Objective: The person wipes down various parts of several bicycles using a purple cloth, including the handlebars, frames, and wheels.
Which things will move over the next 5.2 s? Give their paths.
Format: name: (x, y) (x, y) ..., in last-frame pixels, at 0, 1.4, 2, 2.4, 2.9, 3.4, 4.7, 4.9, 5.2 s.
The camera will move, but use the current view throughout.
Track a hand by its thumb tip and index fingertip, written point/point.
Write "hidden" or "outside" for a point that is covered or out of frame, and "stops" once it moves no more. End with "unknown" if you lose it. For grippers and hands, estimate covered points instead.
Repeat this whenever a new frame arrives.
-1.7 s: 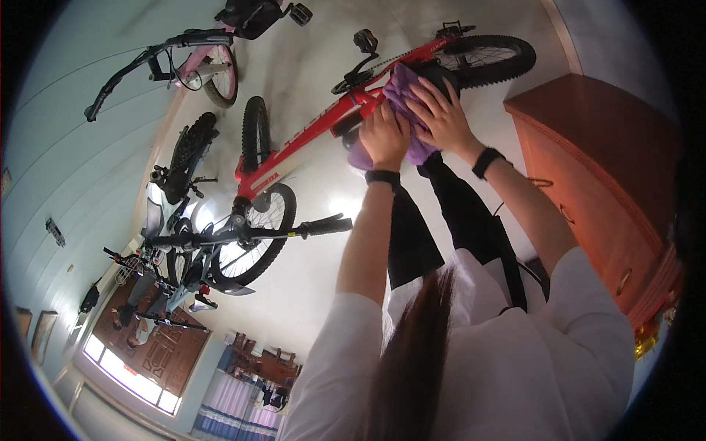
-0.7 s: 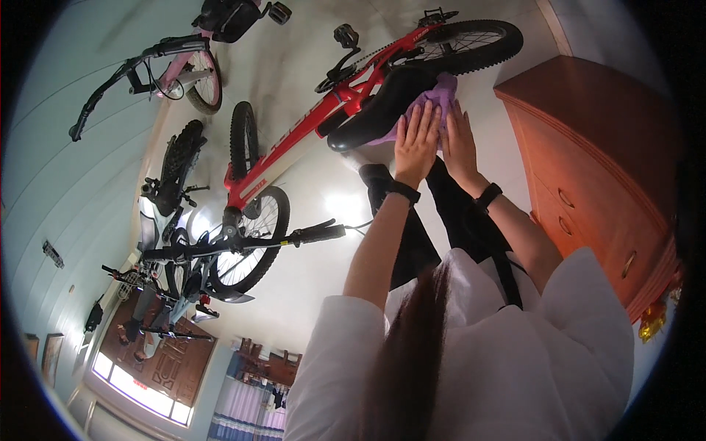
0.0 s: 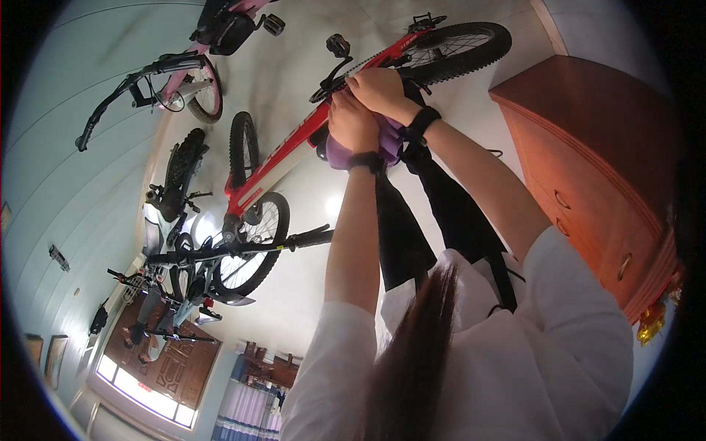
purple cloth: (377, 141) (415, 185) (435, 180) (399, 145) (371, 168) (384, 52) (380, 102) (379, 81) (356, 77)
left hand: (355, 96)/(349, 101) (399, 185)/(397, 178) (417, 183)/(411, 186) (391, 174)/(377, 169) (350, 192)/(347, 176) (355, 95)/(354, 83) (374, 124)/(377, 124) (371, 95)/(373, 92) (353, 103)/(349, 86)
right hand: (350, 86)/(360, 91) (409, 178)/(409, 169) (453, 180)/(455, 162) (428, 139)/(414, 122) (404, 160)/(383, 144) (431, 37)/(413, 30) (398, 89)/(391, 88) (392, 79)/(382, 72) (371, 95)/(343, 61)

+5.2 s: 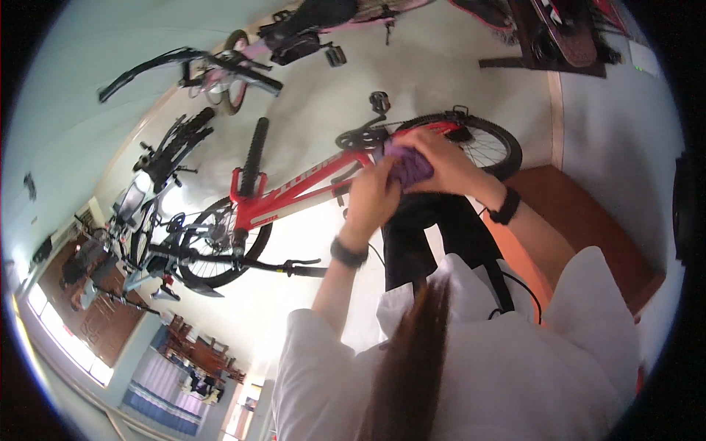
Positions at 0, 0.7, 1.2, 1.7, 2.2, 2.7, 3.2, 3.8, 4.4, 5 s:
purple cloth: (407, 164) (332, 231) (166, 196) (186, 166) (186, 184) (181, 216) (220, 171) (248, 18) (246, 17) (257, 29)
red mountain bike: (318, 181) (320, 166) (317, 163) (304, 175) (293, 183) (291, 195) (271, 203) stops
left hand: (393, 181)/(396, 165) (318, 240)/(297, 241) (313, 245)/(291, 236) (320, 237)/(293, 228) (324, 231)/(298, 227) (321, 261)/(294, 256) (280, 247)/(244, 251) (337, 56)/(301, 56) (329, 37)/(315, 48) (332, 50)/(313, 60)
right hand: (412, 187)/(406, 150) (369, 238)/(338, 211) (196, 201)/(182, 201) (202, 175)/(192, 173) (193, 186)/(187, 184) (195, 221)/(188, 218) (249, 172)/(213, 179) (248, 28)/(238, 11) (253, 26)/(245, 23) (262, 37)/(253, 35)

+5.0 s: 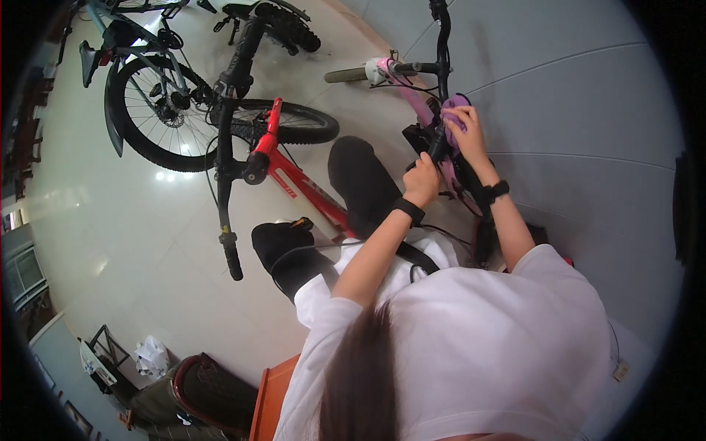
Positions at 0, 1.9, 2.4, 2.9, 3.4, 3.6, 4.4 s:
purple cloth: (455, 116) (444, 159) (430, 187) (444, 147) (425, 155) (397, 160) (389, 178)
left hand: (438, 174)/(422, 159) (431, 142)/(431, 140) (413, 171)/(409, 168) (453, 156)/(435, 128) (431, 154)/(412, 131) (406, 154)/(391, 133) (398, 170)/(384, 142)
right hand: (448, 121)/(448, 111) (455, 147)/(455, 138) (443, 193)/(441, 182) (442, 164)/(449, 159) (420, 164)/(424, 157) (394, 177)/(397, 161) (405, 123)/(425, 101)

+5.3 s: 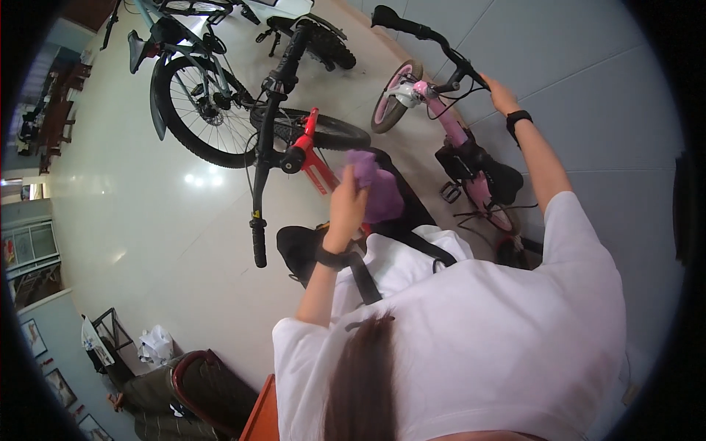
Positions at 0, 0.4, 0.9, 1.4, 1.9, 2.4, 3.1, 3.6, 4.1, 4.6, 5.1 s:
purple cloth: (373, 187) (318, 114) (357, 21) (405, 100) (391, 181) (390, 182) (265, 180) (305, 203) (298, 191) (272, 176) (285, 211)
red mountain bike: (322, 176) (322, 176) (322, 176) (322, 176) (322, 176) (322, 176) (322, 176) (322, 176) (322, 176) (292, 179) (310, 187)
small pink bicycle: (457, 135) (460, 131) (457, 142) (458, 143) (455, 157) stops
left hand: (366, 188)/(358, 169) (326, 127)/(313, 122) (381, 30)/(370, 16) (409, 104)/(395, 96) (409, 196)/(385, 176) (410, 190)/(385, 170) (286, 176)/(275, 166) (296, 199)/(291, 192) (301, 191)/(297, 188) (272, 171)/(264, 163) (278, 203)/(275, 193)
right hand: (490, 94)/(478, 74) (498, 85)/(489, 75) (493, 86)/(481, 74) (484, 82)/(472, 74) (477, 99)/(464, 96) (472, 102)/(459, 94) (379, 171)/(366, 147) (345, 215)/(327, 200) (329, 211)/(315, 200) (322, 194)/(307, 181) (324, 191)/(310, 177)

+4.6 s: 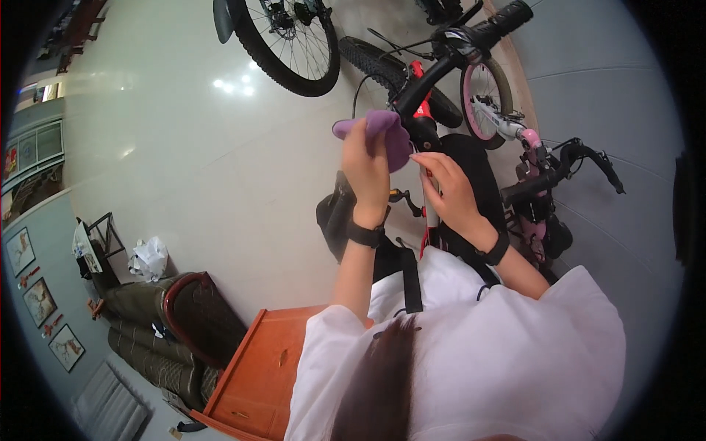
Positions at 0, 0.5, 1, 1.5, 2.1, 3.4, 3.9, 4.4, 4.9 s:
purple cloth: (381, 137) (381, 182) (392, 159) (390, 157) (388, 158) (382, 149) (385, 145) (384, 142) (380, 151)
red mountain bike: (426, 165) (429, 173) (434, 181) (439, 180) (439, 180) (426, 197) (431, 212) stops
left hand: (383, 130)/(374, 116) (373, 169)/(374, 156) (387, 126)/(394, 113) (386, 122)/(395, 112) (391, 140)/(403, 135) (398, 129)/(393, 116) (402, 136)/(384, 117) (409, 138)/(398, 123) (403, 129)/(395, 120)
right hand: (429, 179)/(421, 159) (433, 177)/(425, 156) (433, 189)/(427, 170) (448, 197)/(443, 180) (448, 177)/(442, 160) (408, 103)/(404, 99) (407, 108)/(403, 97) (404, 105)/(400, 95) (393, 105)/(389, 101)

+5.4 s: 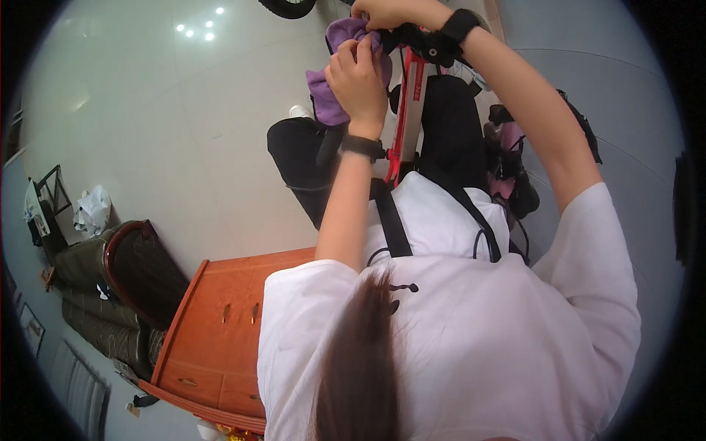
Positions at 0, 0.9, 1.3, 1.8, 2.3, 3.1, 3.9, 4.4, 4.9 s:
purple cloth: (346, 66) (373, 97) (362, 54) (375, 60) (368, 66) outside outside (292, 93) (282, 62)
red mountain bike: (408, 112) (408, 112) (408, 112) (435, 121) (434, 130) (465, 99) (518, 100) (445, 102) (424, 98)
left hand: (374, 53)/(368, 40) (396, 122)/(402, 106) (372, 49)/(371, 34) (407, 65)/(414, 44) (402, 72)/(409, 55) outside (435, 8)/(450, 10) (314, 113)/(317, 101) (307, 65)/(314, 50)
right hand: (367, 25)/(359, 19) (420, 100)/(431, 90) (393, 50)/(404, 40) (418, 63)/(429, 56) (414, 77)/(425, 67) (422, 16)/(432, 8) outside outside (513, 42)/(529, 30)

